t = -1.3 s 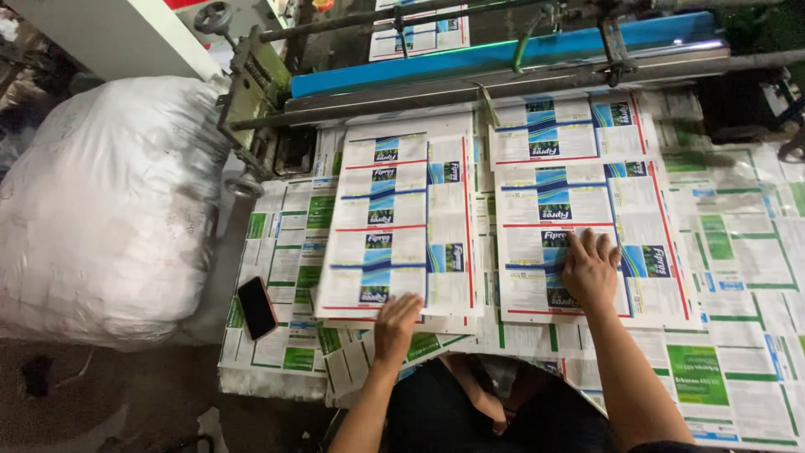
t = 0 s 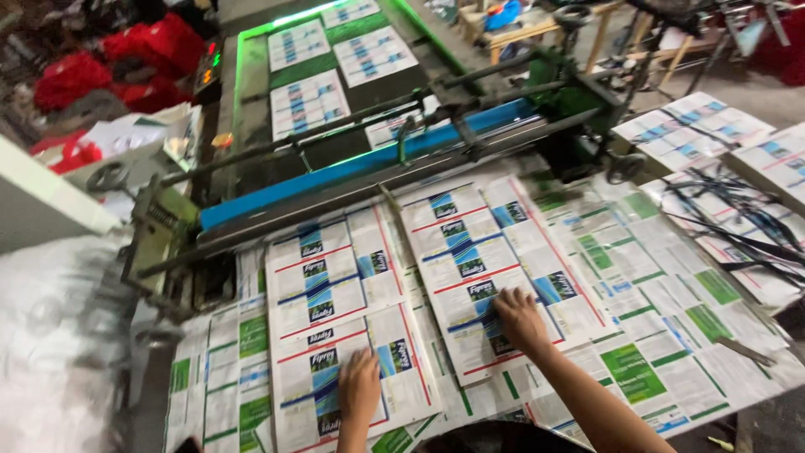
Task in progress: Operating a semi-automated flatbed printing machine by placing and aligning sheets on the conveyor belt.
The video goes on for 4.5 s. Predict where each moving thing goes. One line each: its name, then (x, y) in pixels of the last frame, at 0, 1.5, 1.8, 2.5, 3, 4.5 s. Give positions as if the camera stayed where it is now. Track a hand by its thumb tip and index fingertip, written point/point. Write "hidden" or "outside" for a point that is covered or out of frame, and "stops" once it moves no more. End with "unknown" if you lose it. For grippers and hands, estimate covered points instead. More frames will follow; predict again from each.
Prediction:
printed Fipros sheet: (356, 377) (356, 377) (356, 377) (308, 360) (283, 356) (318, 162)
printed Fipros sheet: (497, 277) (492, 269) (483, 252) (391, 139) stops
left hand: (377, 367)/(376, 356) (379, 417)/(375, 413) (382, 412)/(379, 410) (373, 409)/(372, 407) (376, 406)/(378, 395) (378, 370)/(374, 357)
right hand: (507, 315)/(497, 296) (528, 351)/(510, 340) (514, 327)/(500, 315) (507, 309)/(502, 279) (505, 304)/(510, 277) (503, 304)/(504, 286)

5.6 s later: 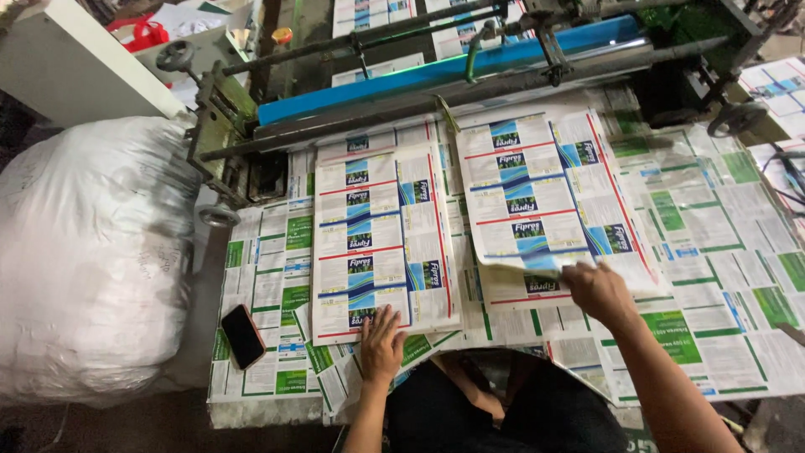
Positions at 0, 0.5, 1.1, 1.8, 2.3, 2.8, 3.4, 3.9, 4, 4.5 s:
printed Fipros sheet: (381, 249) (381, 249) (381, 249) (381, 249) (387, 228) (393, 230) (387, 217) (374, 46) stops
printed Fipros sheet: (553, 199) (550, 211) (542, 181) (466, 35) stops
left hand: (406, 329)/(398, 311) (403, 325)/(398, 312) (402, 324)/(397, 310) (401, 325)/(397, 312) (384, 311)/(385, 307) (396, 325)/(404, 316) (393, 287)/(404, 275) (400, 311)/(396, 293) (395, 324)/(391, 308) (392, 349)/(386, 337)
right hand: (567, 282)/(561, 280) (568, 307)/(548, 295) (552, 265)/(541, 249) (549, 244)/(543, 220) (546, 240)/(544, 219) (547, 242)/(547, 221) (554, 242)/(555, 219) (572, 294)/(569, 270) (583, 313)/(586, 291) (599, 356)/(607, 341)

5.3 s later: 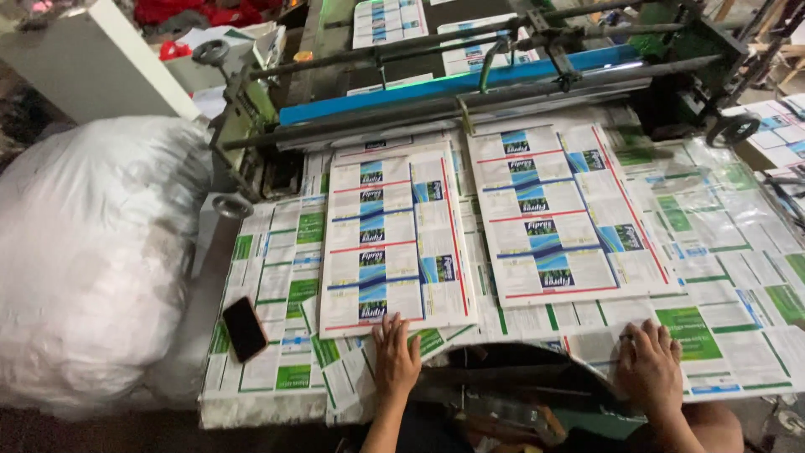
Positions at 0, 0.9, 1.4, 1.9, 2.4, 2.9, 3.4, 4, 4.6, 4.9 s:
printed Fipros sheet: (392, 239) (392, 239) (392, 239) (392, 239) (392, 239) (392, 239) (392, 239) (406, 223) (415, 197) (421, 180)
printed Fipros sheet: (569, 211) (569, 211) (569, 211) (577, 201) (603, 189) (598, 186) (603, 156) (599, 12) stops
right hand: (625, 345)/(633, 327) (620, 342)/(633, 319) (567, 310)/(573, 275) (575, 301)/(572, 288) (586, 278)/(583, 282) (595, 293)/(576, 275) (577, 254)/(566, 240) (579, 242)/(582, 219) (577, 237)/(582, 218) (578, 238)/(582, 226)

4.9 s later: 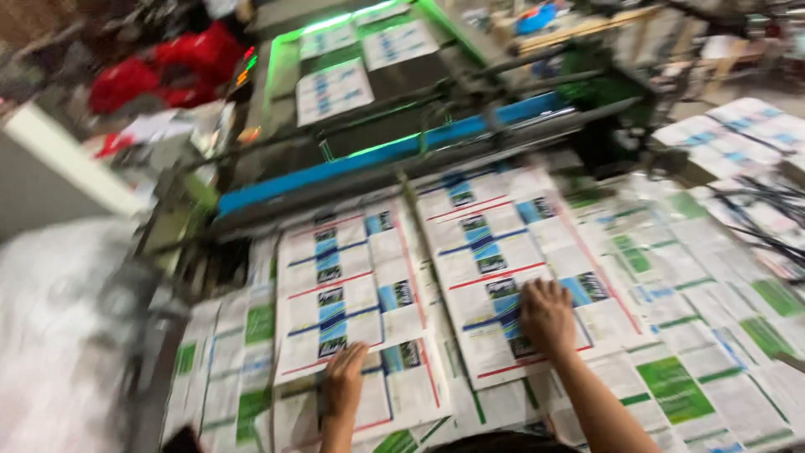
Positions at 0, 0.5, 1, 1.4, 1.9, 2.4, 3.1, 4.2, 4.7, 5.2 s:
printed Fipros sheet: (342, 283) (340, 147) stops
printed Fipros sheet: (375, 390) (375, 390) (375, 390) (375, 390) (375, 390) (375, 390) (375, 390) (340, 339) (335, 316) (336, 288)
printed Fipros sheet: (528, 271) (528, 271) (528, 271) (528, 271) (537, 259) (538, 271) (524, 265) (430, 127) stops
left hand: (356, 359)/(365, 345) (382, 371)/(381, 357) (391, 421)/(381, 386) (392, 419)/(385, 392) (386, 405)/(382, 400) (390, 405)/(383, 396) (391, 416)/(380, 405) (378, 402)/(374, 396) (373, 385)/(379, 380) (365, 350)/(375, 341)
right hand: (528, 300)/(531, 286) (527, 297)/(530, 282) (526, 354)/(525, 331) (537, 369)/(529, 342) (541, 331)/(543, 337) (546, 352)/(532, 344) (544, 343)/(525, 330) (531, 306)/(518, 280) (527, 302)/(523, 283) (526, 304)/(524, 283)

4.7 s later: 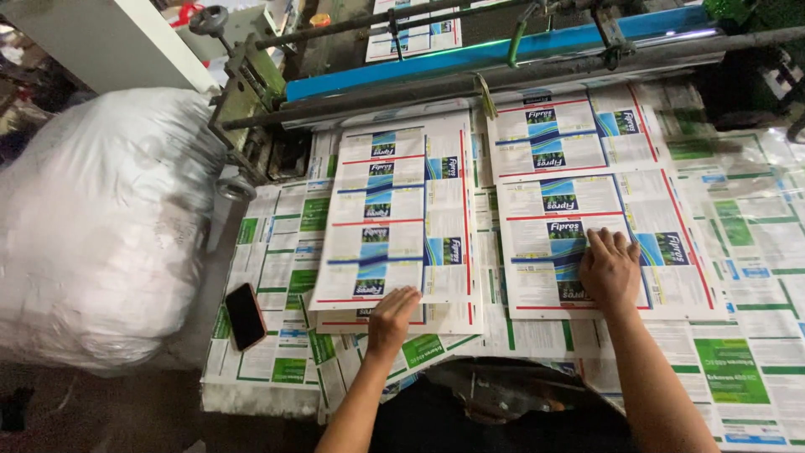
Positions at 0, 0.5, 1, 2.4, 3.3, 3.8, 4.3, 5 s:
printed Fipros sheet: (392, 214) (394, 187) (400, 174) (427, 19) stops
printed Fipros sheet: hidden (420, 271) (420, 271) (420, 271) (420, 271) (420, 271) (434, 231) (387, 215)
printed Fipros sheet: (604, 245) (604, 245) (604, 245) (662, 226) (624, 193) (635, 167) (554, 2) (554, 2)
left hand: (410, 295)/(416, 292) (408, 261)/(419, 255) (420, 249)/(423, 236) (408, 330)/(410, 316) (421, 334)/(417, 311) (415, 336)/(415, 313) (397, 289)/(394, 287) (401, 291)/(411, 287)
right hand: (589, 250)/(591, 229) (588, 251)/(591, 230) (588, 250)/(591, 235) (591, 303)/(583, 301) (601, 280)/(578, 263) (589, 251)/(571, 229) (593, 255)/(585, 236) (592, 245)/(586, 232)

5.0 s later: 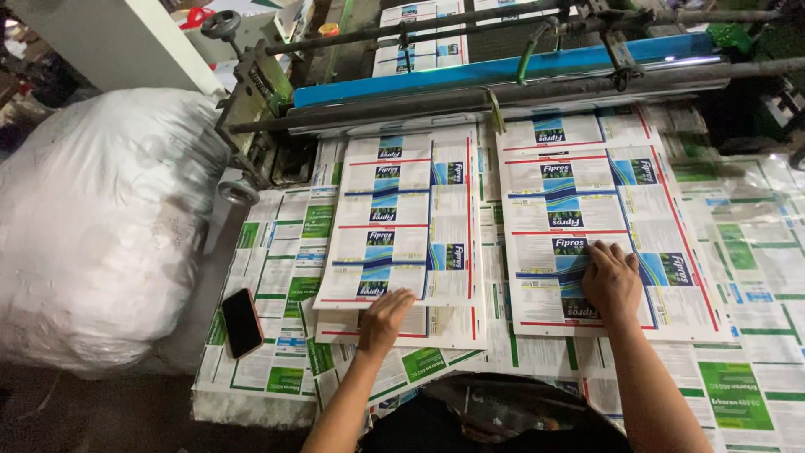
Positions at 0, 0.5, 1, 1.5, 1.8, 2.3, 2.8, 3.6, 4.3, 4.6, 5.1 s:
printed Fipros sheet: (402, 216) (404, 194) (437, 51) stops
printed Fipros sheet: (413, 327) (413, 327) (413, 327) (413, 327) (413, 327) (413, 327) (413, 327) (413, 327) (415, 235) (416, 238) (411, 207)
printed Fipros sheet: (604, 242) (604, 242) (604, 242) (604, 242) (603, 229) (620, 231) (614, 206) (610, 194) (584, 146) stops
left hand: (402, 298)/(412, 294) (403, 256)/(416, 249) (417, 328)/(417, 300) (410, 342)/(410, 311) (406, 327)/(407, 314) (418, 333)/(407, 328) (418, 329)/(407, 328) (417, 331)/(406, 332) (402, 294)/(397, 295) (405, 325)/(411, 322) (404, 293)/(412, 291)
right hand: (594, 260)/(588, 247) (592, 263)/(588, 250) (586, 268)/(587, 251) (569, 340)/(572, 306) (572, 319)/(570, 316) (611, 326)/(590, 309) (596, 306)/(577, 285) (584, 278)/(569, 255) (585, 266)/(579, 242) stops

